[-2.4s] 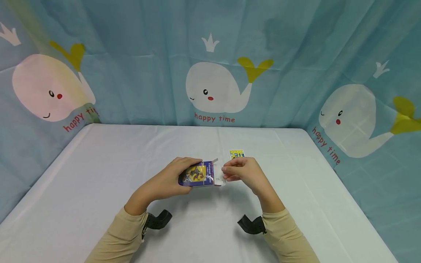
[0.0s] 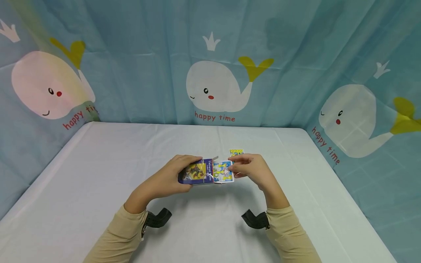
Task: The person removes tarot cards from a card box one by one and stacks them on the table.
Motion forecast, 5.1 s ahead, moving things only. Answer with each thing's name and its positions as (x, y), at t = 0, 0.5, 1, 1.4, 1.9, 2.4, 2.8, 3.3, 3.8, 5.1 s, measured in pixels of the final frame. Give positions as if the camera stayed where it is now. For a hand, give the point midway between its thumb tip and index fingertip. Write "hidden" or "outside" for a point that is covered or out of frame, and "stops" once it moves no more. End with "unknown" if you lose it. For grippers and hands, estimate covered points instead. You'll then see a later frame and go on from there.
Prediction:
blue tarot card with cups and silhouette: (220, 172) (223, 171) (225, 170) (226, 171) (227, 171) (229, 168) (232, 162) (237, 154) (239, 152) (239, 157)
left hand: (192, 172) (191, 172) (191, 171) (191, 172) (187, 169) stops
right hand: (225, 165) (231, 163) (235, 162) (238, 164) (242, 167) (245, 169) (248, 167) (248, 161) (248, 162) (244, 166)

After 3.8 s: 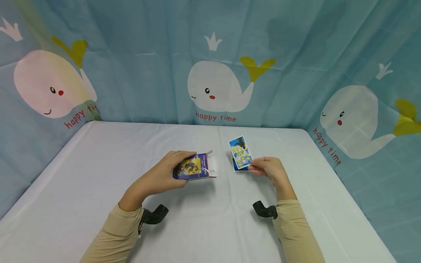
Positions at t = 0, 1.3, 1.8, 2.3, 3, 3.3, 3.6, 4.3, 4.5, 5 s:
right hand: (249, 163) (245, 166) (245, 170) (245, 171) (245, 173) (244, 167) (240, 163) (227, 163) (224, 164) (217, 168)

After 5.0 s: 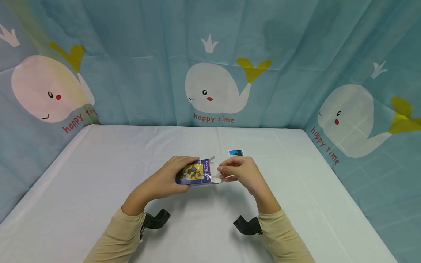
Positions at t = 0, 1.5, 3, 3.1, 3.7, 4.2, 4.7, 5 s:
yellow tarot card with colorful figure: hidden (218, 174) (224, 172) (225, 172) stops
right hand: (215, 169) (215, 172) (233, 163) (234, 163) (237, 163) (238, 164) (238, 166) (240, 168)

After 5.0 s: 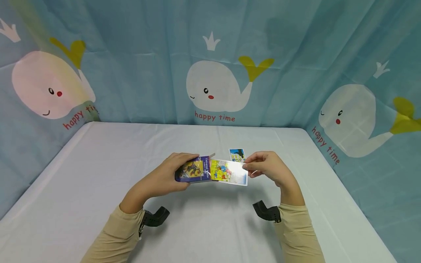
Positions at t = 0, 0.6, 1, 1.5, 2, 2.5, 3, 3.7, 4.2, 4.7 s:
yellow tarot card with colorful figure: (229, 172) (230, 174) (235, 160) (244, 146) (242, 150) (240, 155) (239, 157) stops
right hand: (241, 167) (242, 171) (249, 163) (253, 155) (249, 160) (246, 163) (244, 165) (244, 169) stops

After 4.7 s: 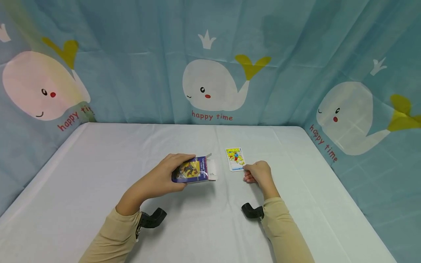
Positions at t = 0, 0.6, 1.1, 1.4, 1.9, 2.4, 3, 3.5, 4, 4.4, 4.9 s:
right hand: (242, 170) (233, 168) (233, 164) (231, 157) (231, 156) (238, 148) (223, 162) (215, 168) (211, 173) stops

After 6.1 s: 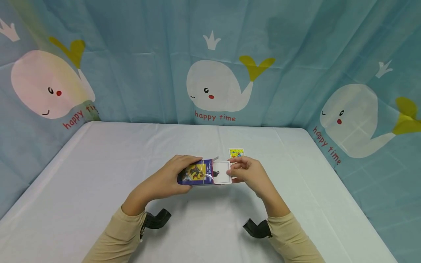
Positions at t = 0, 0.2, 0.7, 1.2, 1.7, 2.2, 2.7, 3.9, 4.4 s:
white tarot card with black cloaked figure: (220, 173) (220, 173) (220, 172) (223, 172) (226, 172) (228, 173) (230, 176) (239, 161) (243, 150)
right hand: (224, 168) (225, 167) (227, 168) (231, 166) (236, 165) (239, 165) (240, 169) (250, 167) (250, 159)

